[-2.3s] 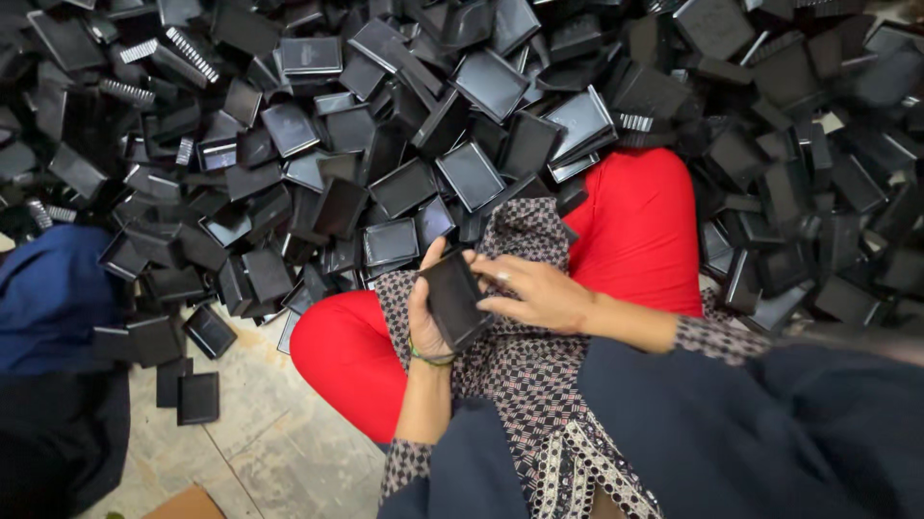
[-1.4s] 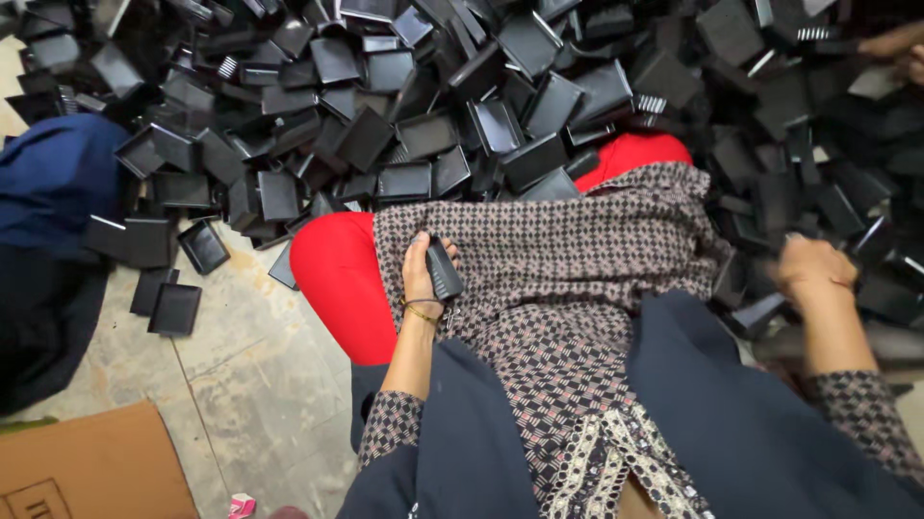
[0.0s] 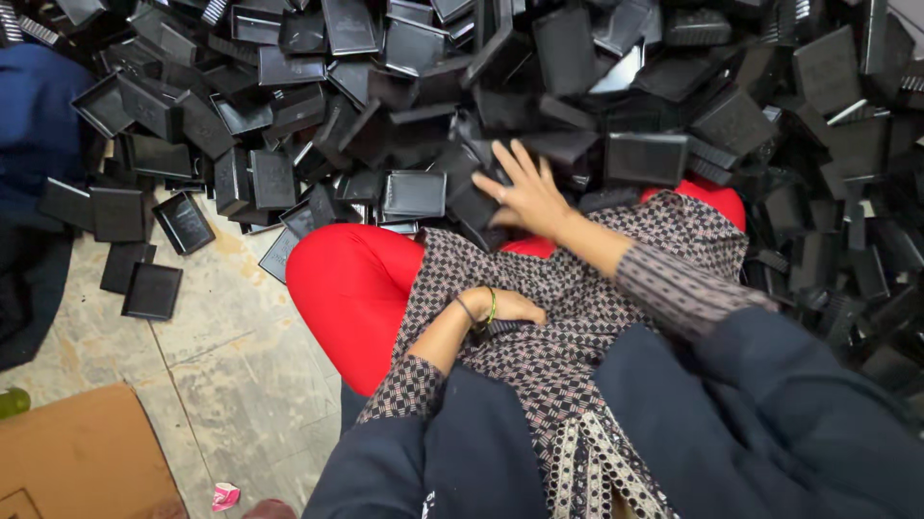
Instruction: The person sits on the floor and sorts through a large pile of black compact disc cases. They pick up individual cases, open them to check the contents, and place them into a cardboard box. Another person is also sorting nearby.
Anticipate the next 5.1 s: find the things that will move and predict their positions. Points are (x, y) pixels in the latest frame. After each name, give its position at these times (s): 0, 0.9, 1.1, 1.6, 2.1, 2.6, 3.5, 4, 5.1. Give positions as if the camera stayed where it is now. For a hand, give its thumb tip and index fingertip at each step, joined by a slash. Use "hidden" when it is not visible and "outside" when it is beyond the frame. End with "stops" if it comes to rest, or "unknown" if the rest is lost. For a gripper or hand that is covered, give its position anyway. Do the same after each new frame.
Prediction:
black plastic case tray: (505, 326) (486, 255) (491, 265) (503, 252) (502, 293) (495, 294) (522, 321) (512, 321) (484, 265)
black plastic case lid: hidden (537, 139) (528, 157) (511, 189) (529, 215) (515, 231) (495, 278) hidden hidden
left hand: (542, 324)/(541, 332) (475, 198)/(492, 199) (496, 203)/(477, 183) (496, 179)/(491, 163) (493, 227)/(503, 205) (506, 237)/(505, 208) (497, 287)/(481, 274) outside (458, 206)/(490, 217)
right hand: (491, 228)/(473, 178) (548, 141)/(551, 119) (544, 170)/(552, 152) (507, 217)/(523, 189) (544, 213)/(508, 189) (528, 243)/(520, 198) (521, 293)/(511, 266) (577, 134)/(585, 116) (561, 173)/(546, 154)

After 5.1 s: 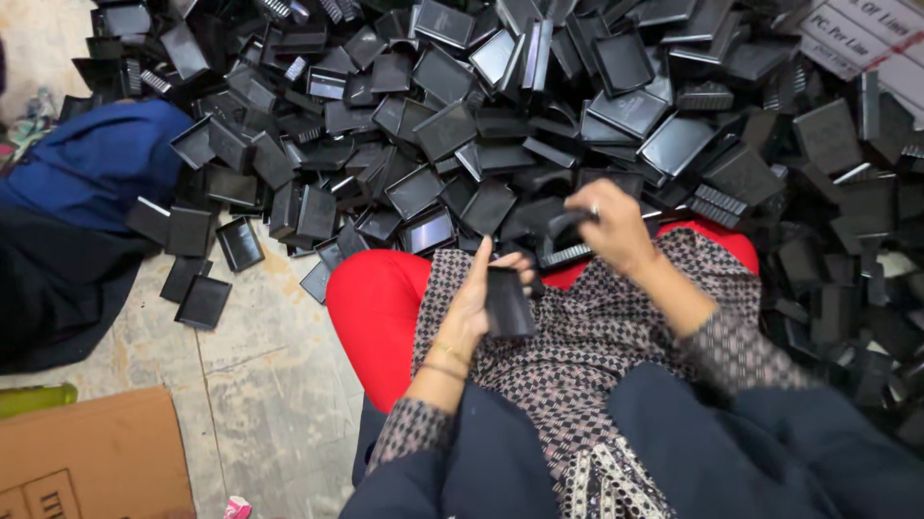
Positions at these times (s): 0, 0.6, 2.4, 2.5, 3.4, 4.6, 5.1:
black plastic case tray: (507, 301) (502, 266) hidden hidden hidden hidden hidden
black plastic case lid: (563, 228) (518, 256) hidden hidden hidden hidden hidden
black plastic case tray: hidden hidden hidden hidden (468, 250) (497, 239) (501, 247)
left hand: (485, 245)/(514, 257) (453, 221)/(498, 203) (650, 509)/(685, 498) outside/(681, 512) (486, 239)/(437, 206) (445, 196)/(489, 188) (456, 198)/(503, 204)
right hand: (582, 220)/(569, 202) (525, 285)/(524, 240) unknown

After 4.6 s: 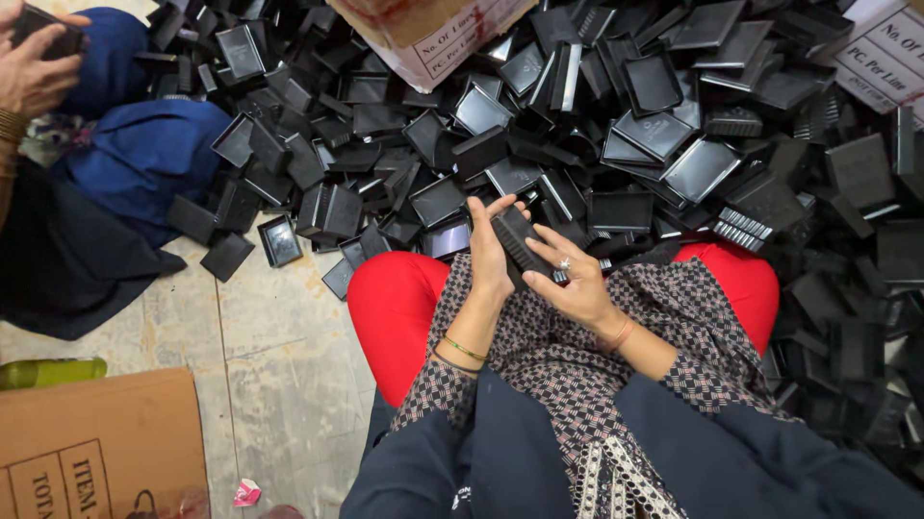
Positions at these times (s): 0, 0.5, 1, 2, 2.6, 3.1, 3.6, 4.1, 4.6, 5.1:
black plastic case tray: hidden hidden hidden (479, 239) (447, 265) (519, 226) (496, 233) (511, 236) (499, 238) hidden
black plastic case lid: hidden hidden hidden hidden (534, 257) (529, 215) (503, 223) (516, 228) (501, 229) hidden
left hand: (467, 203)/(511, 197) (478, 205)/(523, 213) (461, 189)/(472, 199) (460, 214)/(448, 195) (414, 218)/(439, 223) (475, 183)/(501, 172) (446, 190)/(493, 187) (465, 183)/(487, 200) (444, 175)/(464, 196) (372, 207)/(388, 193)
right hand: (527, 279)/(529, 243) (527, 290)/(530, 256) (525, 260)/(534, 223) (534, 253)/(536, 245) (548, 248)/(538, 227) (531, 250)/(532, 211) (517, 273)/(522, 219) (522, 256)/(530, 217) (512, 255)/(520, 220) (479, 67)/(481, 44)

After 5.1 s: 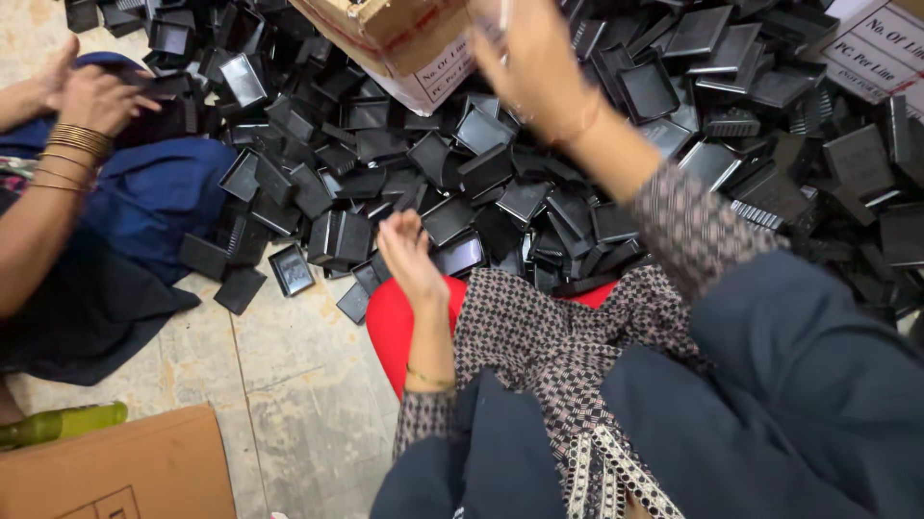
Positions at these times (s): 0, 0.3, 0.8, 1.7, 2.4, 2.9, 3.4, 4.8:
black plastic case tray: hidden hidden (569, 218) (541, 249) (535, 249) (529, 268) hidden hidden
black plastic case lid: hidden hidden hidden (549, 242) (543, 242) (534, 259) hidden hidden
left hand: (381, 231)/(396, 216) (448, 247)/(459, 246) (544, 254)/(520, 204) (515, 218)/(525, 211) (481, 208)/(515, 201) (488, 214)/(494, 240) (381, 192)/(363, 191) (481, 200)/(503, 189)
right hand: (479, 91)/(481, 69) (524, 196)/(517, 177) (565, 269)/(559, 258) (546, 276)/(551, 234) (540, 271)/(546, 236) (541, 285)/(545, 254) (426, 1)/outside (536, 213)/(548, 183)

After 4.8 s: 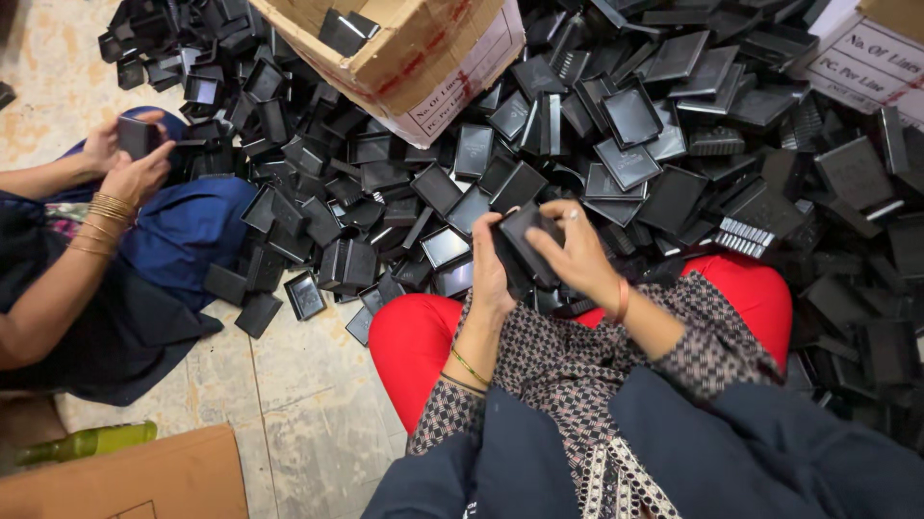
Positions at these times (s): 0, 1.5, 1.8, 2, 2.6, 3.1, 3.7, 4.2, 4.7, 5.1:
black plastic case tray: (514, 259) (458, 242) hidden hidden hidden hidden hidden hidden hidden hidden
black plastic case lid: (534, 242) (460, 228) hidden hidden hidden hidden hidden hidden hidden hidden
black plastic case tray: hidden hidden hidden hidden (427, 275) (456, 263) (465, 267) (483, 265) stops
black plastic case lid: hidden hidden hidden hidden (395, 215) (453, 249) (470, 260) (487, 256) stops
left hand: (476, 225)/(498, 214) (418, 252)/(409, 224) (381, 258)/(383, 249) (401, 254)/(401, 252) (387, 262)/(398, 254) (416, 243)/(450, 233) (410, 246)/(443, 225) (424, 241)/(463, 227) (430, 235)/(465, 213) (432, 242)/(468, 237)
right hand: (528, 237)/(539, 207) (488, 236)/(479, 205) (422, 104)/(413, 94) (434, 227)/(428, 220) (399, 217)/(396, 206) (470, 258)/(455, 235) (480, 287)/(470, 254) (493, 293)/(483, 254) (497, 279)/(489, 249) (505, 282)/(500, 251)

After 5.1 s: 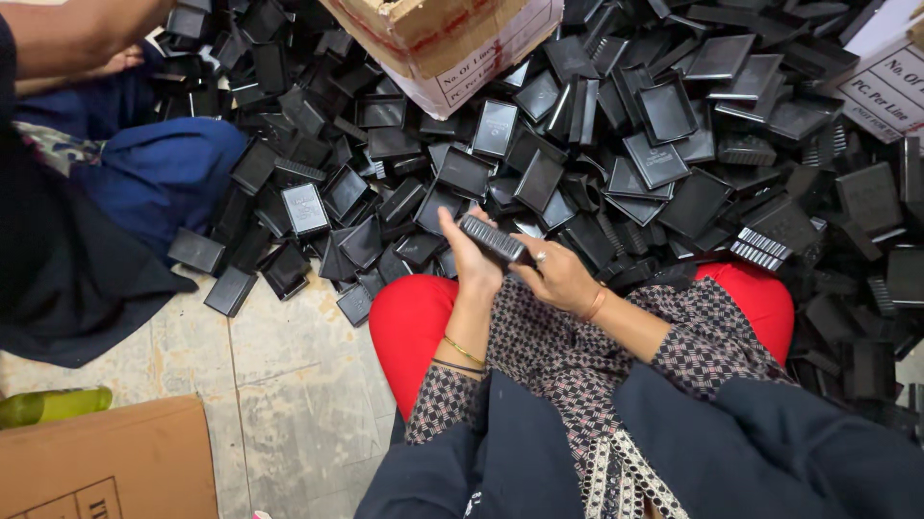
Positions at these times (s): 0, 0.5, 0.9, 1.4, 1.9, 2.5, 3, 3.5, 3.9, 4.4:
black plastic case tray: hidden hidden (562, 196) (426, 265) (536, 242) (516, 258) (525, 264) hidden hidden hidden
black plastic case lid: hidden hidden hidden hidden (544, 228) (522, 251) (528, 254) hidden hidden hidden
black plastic case tray: hidden hidden hidden hidden hidden hidden hidden hidden (500, 232) (415, 285)
left hand: (435, 220)/(473, 219) (410, 211)/(444, 204) (444, 214)/(464, 219) (384, 238)/(389, 219) (532, 219)/(543, 223) (459, 212)/(500, 207) (475, 206)/(502, 226) (381, 223)/(408, 203) (458, 241)/(453, 236) (391, 262)/(391, 244)
right hand: (515, 270)/(514, 237) outside (568, 186)/(564, 173) (481, 215)/(481, 209) (565, 242)/(572, 217) (529, 291)/(534, 243) (534, 276)/(538, 244) unknown

